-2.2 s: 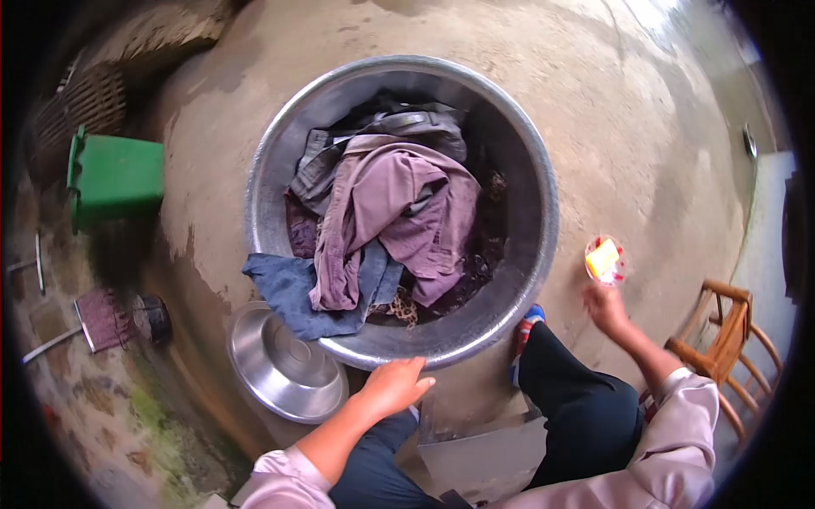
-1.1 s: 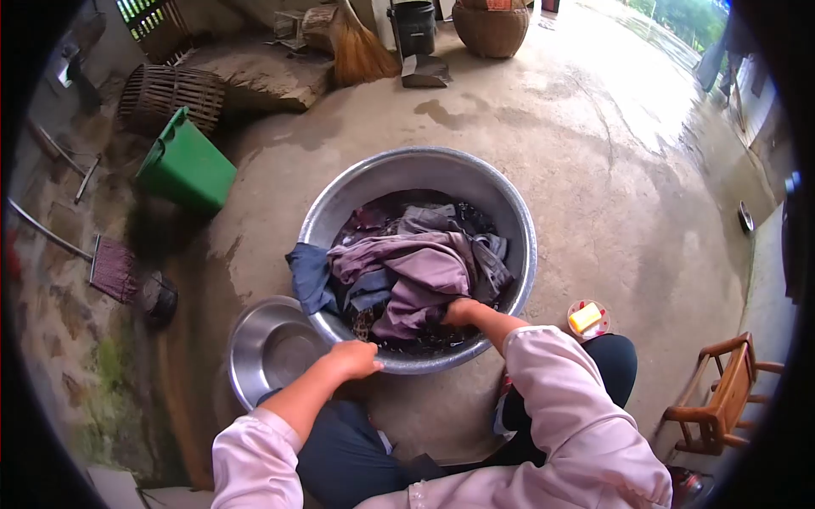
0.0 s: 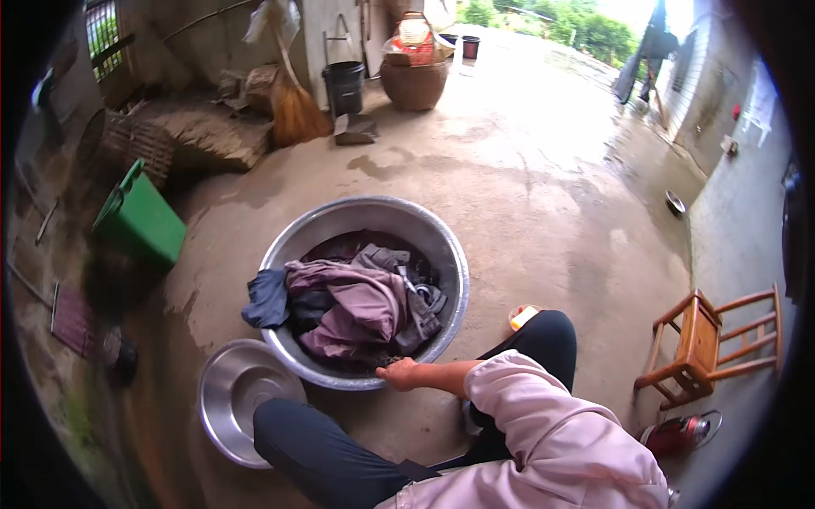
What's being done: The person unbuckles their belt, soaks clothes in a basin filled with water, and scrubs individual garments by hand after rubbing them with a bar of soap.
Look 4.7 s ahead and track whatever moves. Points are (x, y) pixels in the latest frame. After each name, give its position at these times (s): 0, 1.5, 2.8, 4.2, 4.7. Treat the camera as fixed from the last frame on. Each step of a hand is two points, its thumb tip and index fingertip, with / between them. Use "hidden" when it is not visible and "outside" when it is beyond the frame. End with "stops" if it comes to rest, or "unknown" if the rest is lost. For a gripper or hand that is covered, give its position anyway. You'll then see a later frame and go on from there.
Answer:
left hand: (324, 430)/(327, 440) (251, 440)/(256, 441) (278, 385)/(280, 390) (363, 415)/(364, 419) (334, 431)/(337, 435)
right hand: (393, 381)/(384, 375) (386, 389)/(384, 380) (355, 362)/(358, 348) (443, 413)/(435, 413) (444, 416)/(443, 419)

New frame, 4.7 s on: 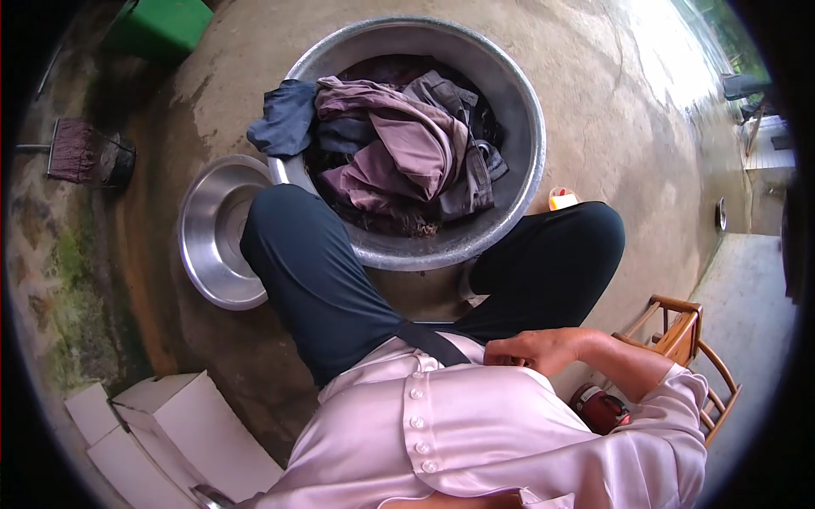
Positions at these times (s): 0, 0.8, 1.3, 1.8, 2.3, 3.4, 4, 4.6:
left hand: (348, 334)/(350, 336) (319, 344)/(323, 347) (311, 367)/(314, 370) (466, 348)/(459, 327) (491, 363)/(488, 337) (534, 373)/(513, 358) (577, 368)/(537, 377) (572, 369)/(526, 373)
right hand: (500, 384)/(489, 371) (550, 402)/(531, 414) (500, 348)/(499, 348) (493, 361)/(504, 359) (514, 358)/(500, 358) (562, 375)/(560, 373) (581, 371)/(579, 366) (582, 386)/(591, 389)

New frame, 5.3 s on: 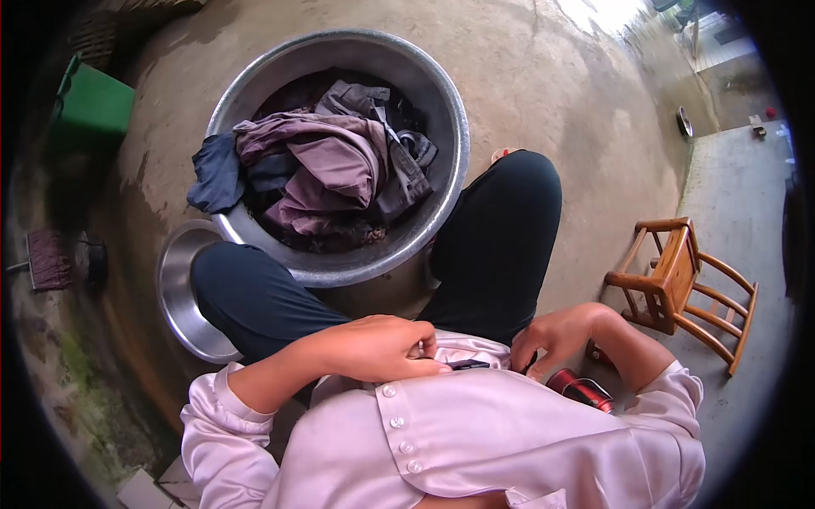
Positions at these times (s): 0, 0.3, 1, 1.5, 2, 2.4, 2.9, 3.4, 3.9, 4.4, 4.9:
left hand: (445, 374)/(425, 354) (421, 370)/(418, 338) (384, 333)/(388, 318) (370, 347)/(370, 336) (358, 351)/(359, 340) (348, 324)/(347, 308) (357, 335)/(357, 325) (361, 363)/(358, 355) (287, 349)/(273, 336) (240, 170)/(227, 147) (284, 151)/(251, 131)
right hand: (527, 380)/(518, 378) (472, 358)/(462, 354) (385, 368)/(406, 363) (402, 365)/(409, 354) (409, 363)/(407, 360) (379, 346)/(389, 359) (402, 344)/(414, 346) (388, 359)/(400, 358) (384, 214)/(360, 176) (365, 213)/(362, 198) (321, 138)/(333, 146)

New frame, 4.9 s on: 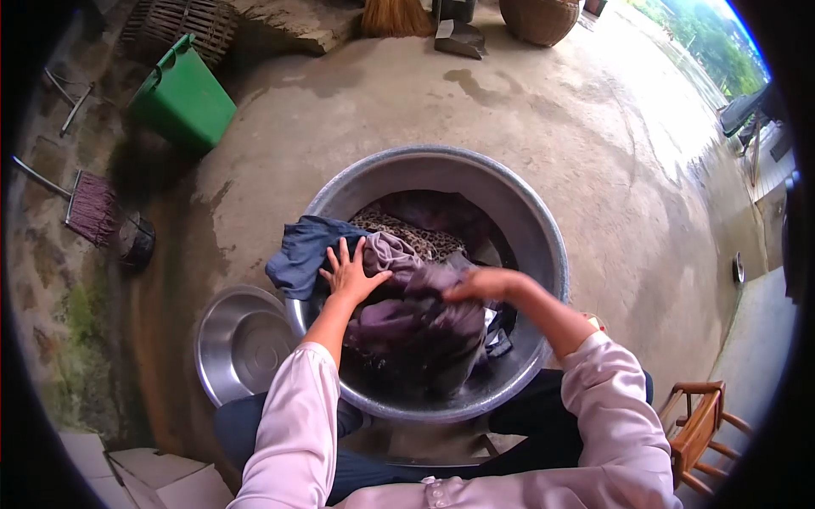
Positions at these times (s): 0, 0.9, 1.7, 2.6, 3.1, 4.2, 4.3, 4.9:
pile of mauve, grey and blue clothes: (410, 293) (414, 282) (421, 322) (421, 280) (419, 277) (421, 310) (420, 308) (412, 306)
left hand: (389, 277)/(359, 238) (387, 272)/(362, 267) (396, 264)/(383, 256) (421, 295)/(384, 258) (410, 249)/(379, 230) (406, 365)/(393, 330) (408, 366)/(395, 330) (406, 349)/(394, 322)
right hand: (445, 297)/(449, 302) (451, 253)/(462, 265) (475, 323)/(452, 339) (456, 279)/(458, 250) (450, 235)/(463, 240) (463, 371)/(466, 366) (460, 368)/(463, 361) (431, 285)/(442, 259)

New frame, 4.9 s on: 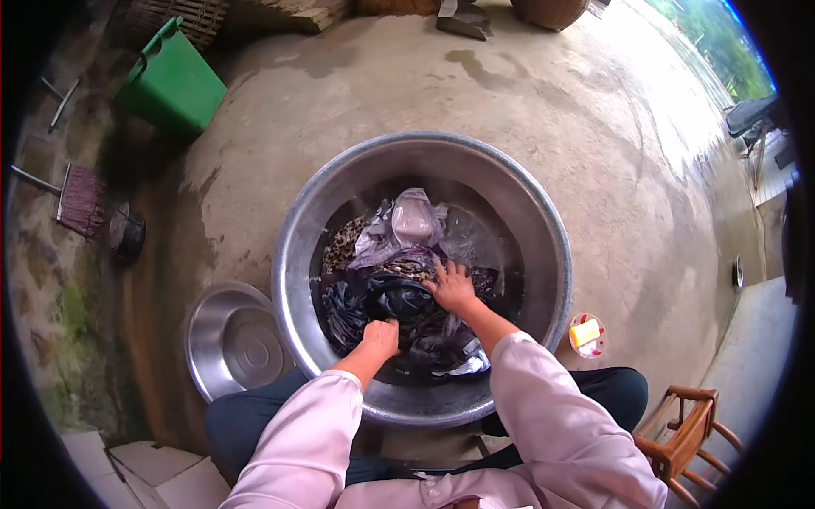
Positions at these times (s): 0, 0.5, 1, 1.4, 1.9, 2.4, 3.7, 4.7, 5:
pile of mauve, grey and blue clothes: (405, 305) (412, 334) (410, 323) (407, 322) (415, 321) (414, 323) (410, 340) (418, 360) (418, 360)
lavender bra: (405, 224) (405, 224) (392, 235) (413, 243) (467, 320) (462, 271) (509, 393) (524, 333) (544, 326)
left hand: (398, 349)/(386, 321) (387, 370)/(391, 340) (398, 347)/(393, 338) (397, 346)/(394, 338) (397, 365)/(393, 337) (394, 283)/(376, 249) (386, 349)/(381, 327) (449, 371)/(462, 331) (454, 349)/(459, 335)
right hand: (425, 284)/(438, 256) (456, 342)/(457, 340) (416, 246)/(397, 227) (452, 263)/(449, 255) (500, 339)/(505, 330) (485, 270)/(488, 229) (458, 388)/(458, 364) (591, 338)/(589, 323) (582, 338)/(581, 324)

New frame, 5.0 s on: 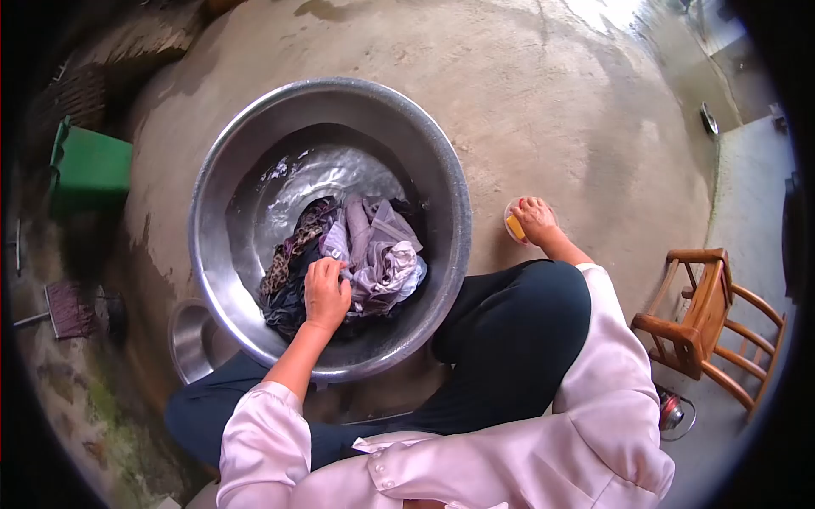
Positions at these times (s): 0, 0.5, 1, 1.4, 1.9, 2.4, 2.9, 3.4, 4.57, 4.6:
lavender bra: (363, 232) (365, 239) (308, 265) (224, 277) (256, 316) (288, 304) (291, 328) (274, 304) (319, 270) (318, 269)
yellow soap bar: (514, 225) (526, 219) (501, 166) (331, 234) (307, 238) (316, 239) (284, 291) (331, 262) (332, 283) (324, 277)
left hand: (348, 283)/(345, 267) (386, 291)/(365, 263) (266, 232)/(284, 230) (150, 317)/(151, 296) (196, 367)/(193, 361) (292, 332)/(300, 333) (261, 286)/(269, 283) (241, 298)/(230, 300) (315, 300)/(311, 303) (315, 300)/(312, 304)
right hand: (522, 226)/(515, 210) (539, 234)/(536, 210) (478, 184)/(478, 152) (305, 256)/(315, 248) (290, 243)/(262, 260) (291, 287)/(283, 245) (283, 348)/(263, 301) (306, 275)/(306, 271) (327, 314)/(334, 277) (320, 304)/(325, 265)

